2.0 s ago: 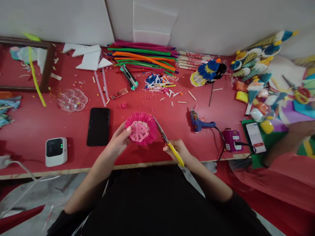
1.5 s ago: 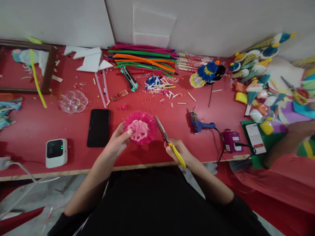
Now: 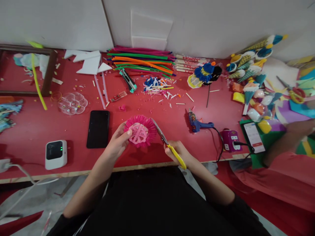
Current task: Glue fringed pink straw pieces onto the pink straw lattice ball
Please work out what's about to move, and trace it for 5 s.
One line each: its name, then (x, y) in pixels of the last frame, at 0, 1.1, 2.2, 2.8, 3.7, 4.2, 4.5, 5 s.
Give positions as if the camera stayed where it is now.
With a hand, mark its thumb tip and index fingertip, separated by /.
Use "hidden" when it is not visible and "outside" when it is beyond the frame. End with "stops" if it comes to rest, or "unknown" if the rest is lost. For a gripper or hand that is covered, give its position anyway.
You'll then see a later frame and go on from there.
right hand: (165, 149)/(171, 154) (163, 150)/(171, 154) (159, 148)/(171, 153) (162, 144)/(170, 152) stops

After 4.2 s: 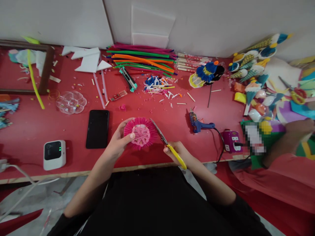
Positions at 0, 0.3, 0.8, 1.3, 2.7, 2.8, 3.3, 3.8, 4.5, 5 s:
scissors with yellow and red handles: (167, 144) (167, 143) (169, 143) (168, 143) (167, 143) (168, 142) (170, 143) (170, 142) (171, 132) (171, 129)
left hand: (137, 134)/(133, 120) (136, 131)/(132, 120) (137, 129)/(134, 118) (136, 130)/(134, 118) (135, 128)/(134, 119) (136, 127)/(135, 122) (138, 125)/(138, 123) (136, 125)/(135, 121) (133, 127)/(130, 121) (144, 149)/(135, 111)
right hand: (163, 149)/(172, 154) (161, 147)/(171, 154) (163, 147)/(172, 152) (163, 147)/(171, 153) (160, 148)/(172, 154) (160, 147)/(172, 152) (162, 146)/(175, 153) (161, 145)/(174, 152) (171, 137)/(175, 135) (140, 145)/(144, 115)

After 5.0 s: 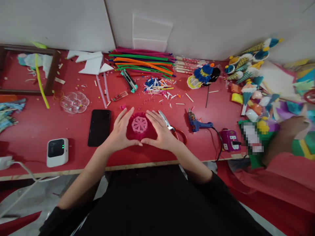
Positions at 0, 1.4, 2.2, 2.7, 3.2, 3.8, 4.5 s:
pink straw lattice ball with fringe: (140, 125) (140, 125) (140, 125) (141, 125) (142, 124) (142, 124) (137, 131)
left hand: (144, 146)/(136, 110) (145, 144)/(131, 108) (146, 143)/(134, 110) (149, 145)/(139, 110) (148, 133)/(143, 114) (149, 132)/(143, 114) (147, 146)/(132, 117)
right hand: (140, 142)/(144, 114) (140, 136)/(144, 112) (140, 137)/(142, 113) (152, 124)/(153, 126) (150, 125)/(154, 131) (149, 126)/(153, 128) (147, 137)/(144, 122)

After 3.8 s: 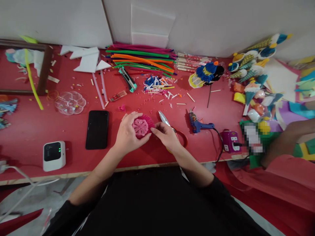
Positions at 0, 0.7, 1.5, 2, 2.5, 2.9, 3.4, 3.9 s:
pink straw lattice ball with fringe: (142, 127) (136, 134) (137, 136) (144, 135) stops
left hand: (149, 134)/(143, 115) (147, 149)/(131, 119) (145, 157)/(128, 120) (151, 159)/(139, 122) (149, 157)/(139, 121) (149, 157)/(143, 122) (149, 157)/(137, 120) (149, 154)/(138, 117)
right hand: (150, 128)/(153, 130) (147, 140)/(144, 125) (139, 149)/(141, 125) (140, 148)/(146, 122) (139, 147)/(145, 122) unknown

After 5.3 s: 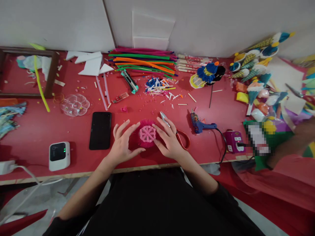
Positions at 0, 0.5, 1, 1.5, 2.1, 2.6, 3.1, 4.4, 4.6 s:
left hand: (145, 149)/(139, 126) (141, 144)/(143, 127) (143, 139)/(144, 125) (146, 139)/(146, 125) (148, 139)/(145, 124) (138, 147)/(136, 124) (143, 147)/(137, 121) (147, 155)/(138, 117) (148, 156)/(138, 117)
right hand: (155, 140)/(152, 126) (156, 135)/(154, 133) (152, 140)/(156, 136) (152, 139)/(157, 137) (154, 139)/(158, 137) (145, 144)/(149, 125) (156, 135)/(148, 123) (136, 143)/(141, 121) (136, 145)/(142, 121)

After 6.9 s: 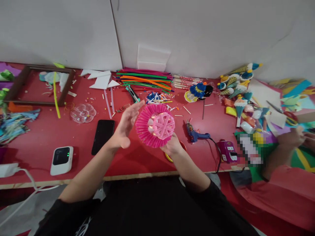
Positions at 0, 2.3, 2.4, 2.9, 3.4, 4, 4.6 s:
pink straw lattice ball with fringe: (157, 125) (134, 132) (135, 132) (140, 135) stops
scissors with yellow and red handles: (173, 146) hidden (165, 148) stops
left hand: (131, 147)/(140, 103) (131, 134)/(130, 130) (133, 135)/(132, 131) (139, 136)/(137, 134) (140, 136)/(136, 132) stops

